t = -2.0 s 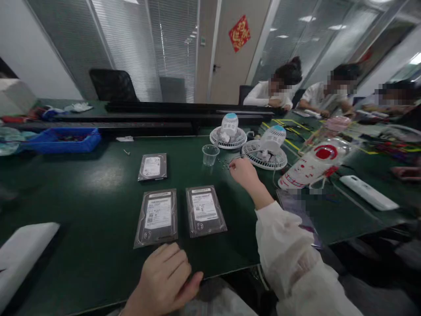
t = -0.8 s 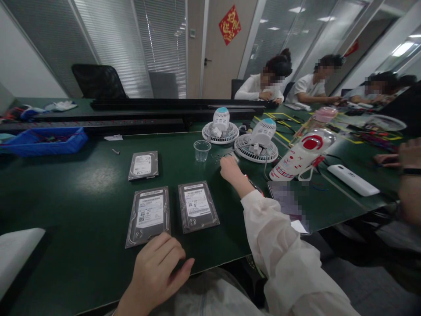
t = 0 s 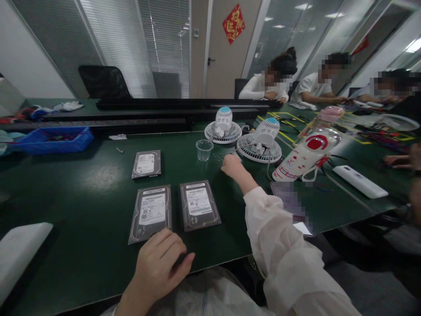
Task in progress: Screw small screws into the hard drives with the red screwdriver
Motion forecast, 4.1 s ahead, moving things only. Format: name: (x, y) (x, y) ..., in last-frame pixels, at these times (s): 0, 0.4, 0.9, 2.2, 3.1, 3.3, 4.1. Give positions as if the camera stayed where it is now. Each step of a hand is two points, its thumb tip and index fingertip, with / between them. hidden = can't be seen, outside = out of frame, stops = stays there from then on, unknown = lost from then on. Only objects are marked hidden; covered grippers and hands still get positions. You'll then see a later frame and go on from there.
small screw: hidden hidden (190, 207) hidden (179, 180) (177, 181) (178, 183)
left hand: (187, 245)/(185, 258) (192, 219)/(194, 210) (188, 212)/(191, 210) (191, 230)/(178, 209) (185, 222)/(189, 217) stops

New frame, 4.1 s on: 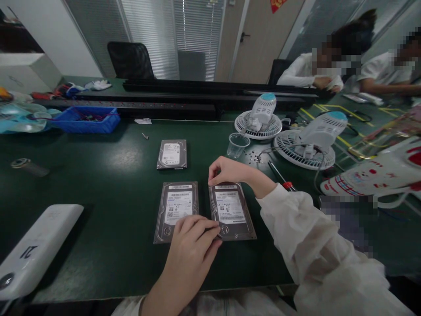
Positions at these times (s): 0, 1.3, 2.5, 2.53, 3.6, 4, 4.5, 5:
red and black screwdriver: (287, 184) (287, 184) (317, 185) (318, 185) (229, 160) (227, 159) (223, 157) (224, 157)
left hand: (215, 234)/(222, 231) (215, 234)/(222, 231) (222, 246)/(232, 237) (220, 246)/(232, 238) (216, 252)/(232, 246) stops

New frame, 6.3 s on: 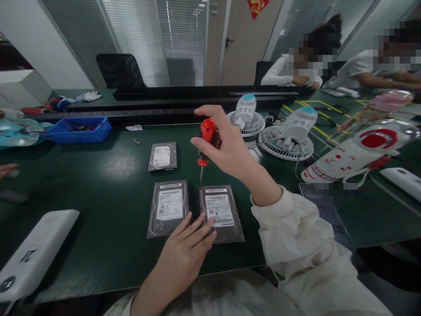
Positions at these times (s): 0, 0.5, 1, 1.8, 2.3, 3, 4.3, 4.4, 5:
right hand: (193, 141)/(192, 121) (195, 144)/(202, 132) (193, 144)/(190, 125) (201, 143)/(193, 123) (190, 146)/(190, 122) (192, 145)/(197, 133) (191, 144)/(194, 127) (193, 141)/(197, 129) (198, 146)/(197, 132)

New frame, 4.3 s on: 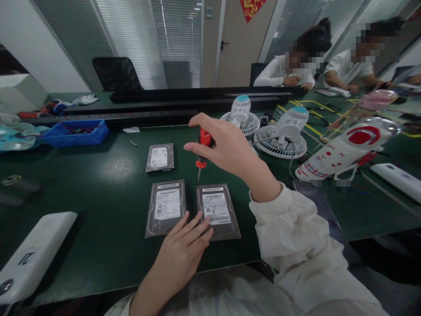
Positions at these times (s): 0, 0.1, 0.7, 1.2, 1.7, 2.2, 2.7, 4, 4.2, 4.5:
right hand: (186, 144)/(188, 127) (187, 141)/(191, 129) (192, 146)/(191, 132) (192, 144)/(192, 131) (191, 143)/(197, 135) (192, 145)/(193, 129) (200, 143)/(187, 129) (197, 146)/(198, 135) (192, 146)/(198, 134) (200, 144)/(197, 137)

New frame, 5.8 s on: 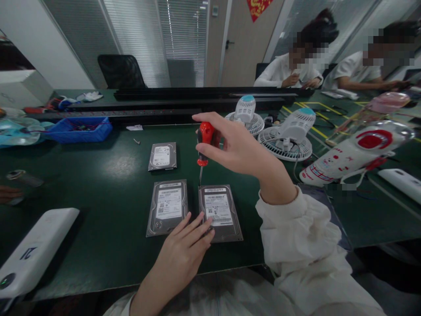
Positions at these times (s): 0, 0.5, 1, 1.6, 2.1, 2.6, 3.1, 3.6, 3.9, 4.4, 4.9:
right hand: (197, 148)/(190, 126) (196, 147)/(192, 130) (185, 143)/(192, 133) (191, 152)/(199, 131) (204, 144)/(200, 130) (201, 149)/(192, 129) (198, 145)/(195, 128) (195, 142)/(200, 135) (195, 140)/(196, 125) (196, 143)/(194, 130) (195, 143)/(197, 133)

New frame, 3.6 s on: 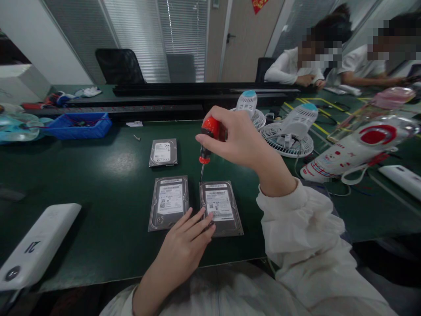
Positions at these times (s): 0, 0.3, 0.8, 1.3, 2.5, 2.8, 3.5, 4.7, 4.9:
right hand: (197, 137)/(201, 130) (197, 135)/(197, 119) (198, 137)/(196, 124) (196, 137)/(199, 128) (195, 135)/(198, 127) (201, 138)/(196, 125) (194, 136)/(198, 126) (205, 136)/(194, 120) (201, 144)/(188, 120)

